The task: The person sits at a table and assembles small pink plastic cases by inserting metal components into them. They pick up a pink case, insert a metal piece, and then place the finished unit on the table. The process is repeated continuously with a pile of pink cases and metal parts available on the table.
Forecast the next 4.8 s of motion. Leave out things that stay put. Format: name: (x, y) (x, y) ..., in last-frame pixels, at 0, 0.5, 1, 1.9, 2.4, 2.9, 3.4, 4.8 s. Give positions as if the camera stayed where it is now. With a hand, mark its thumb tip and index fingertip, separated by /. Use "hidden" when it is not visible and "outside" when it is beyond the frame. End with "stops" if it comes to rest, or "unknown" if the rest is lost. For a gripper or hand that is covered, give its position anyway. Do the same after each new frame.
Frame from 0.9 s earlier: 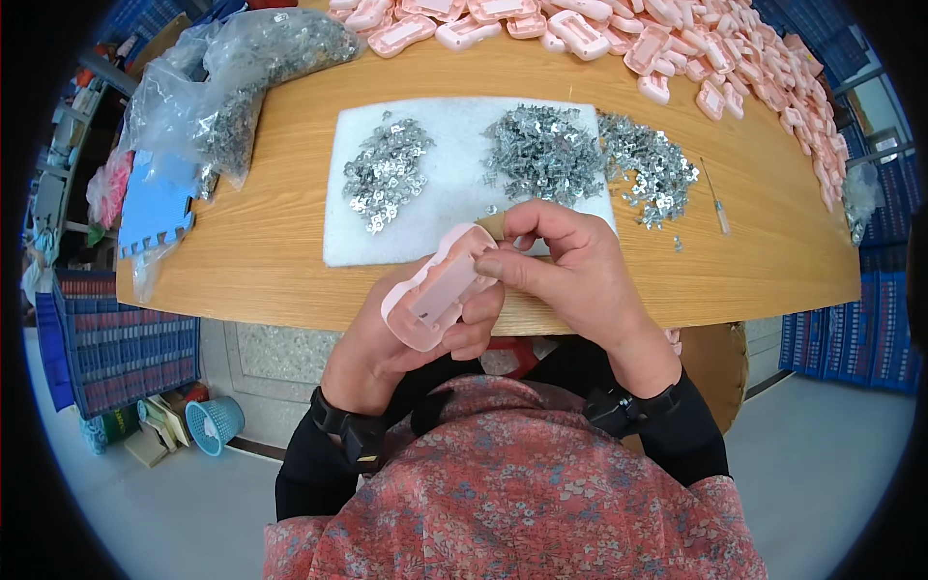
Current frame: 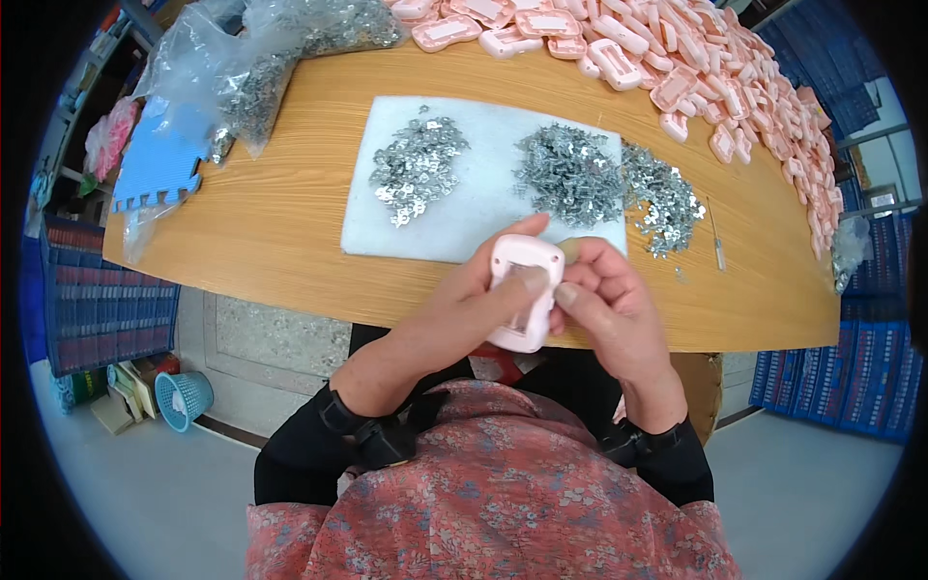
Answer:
pink plastic case: (523, 293) (414, 259) (443, 227) (408, 273) (404, 262) (383, 224) (413, 234) (477, 267)
small metal contact piece: hidden hidden hidden hidden (460, 186) (468, 188) (459, 226) hidden
left hand: (535, 272)/(538, 229) (418, 232)/(454, 202) (489, 242)/(479, 192) (442, 282)/(451, 245) (438, 270)/(447, 233) (420, 220)/(423, 189) (440, 217)/(458, 190) (432, 196)/(493, 205)
right hand: (561, 290)/(553, 254) (570, 229)/(567, 207) (526, 229)/(538, 209) (467, 189)/(463, 168) (476, 186)/(473, 169) (480, 193)/(481, 178) (476, 230)/(479, 202) (515, 261)/(506, 237)

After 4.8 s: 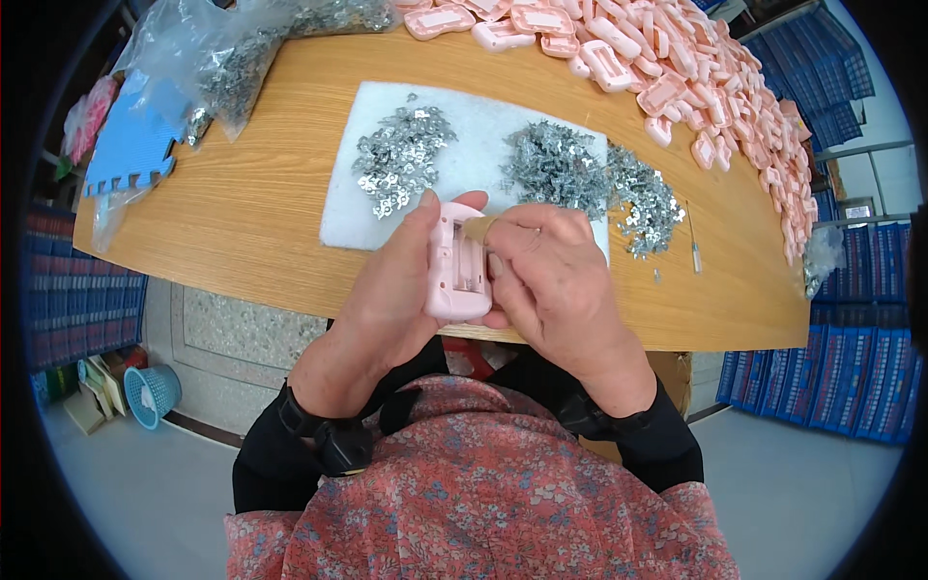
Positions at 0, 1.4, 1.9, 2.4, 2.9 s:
pink plastic case: (461, 262) (454, 296) (452, 307) (482, 318) (581, 390)
left hand: (418, 187)/(479, 200) (476, 261)/(505, 261) (471, 260)/(513, 277) (495, 279)/(556, 279) (597, 376)/(608, 386)
right hand: (505, 259)/(498, 233) (527, 268)/(526, 230) (506, 281)/(512, 274) (562, 301)/(554, 271) (622, 384)/(610, 364)

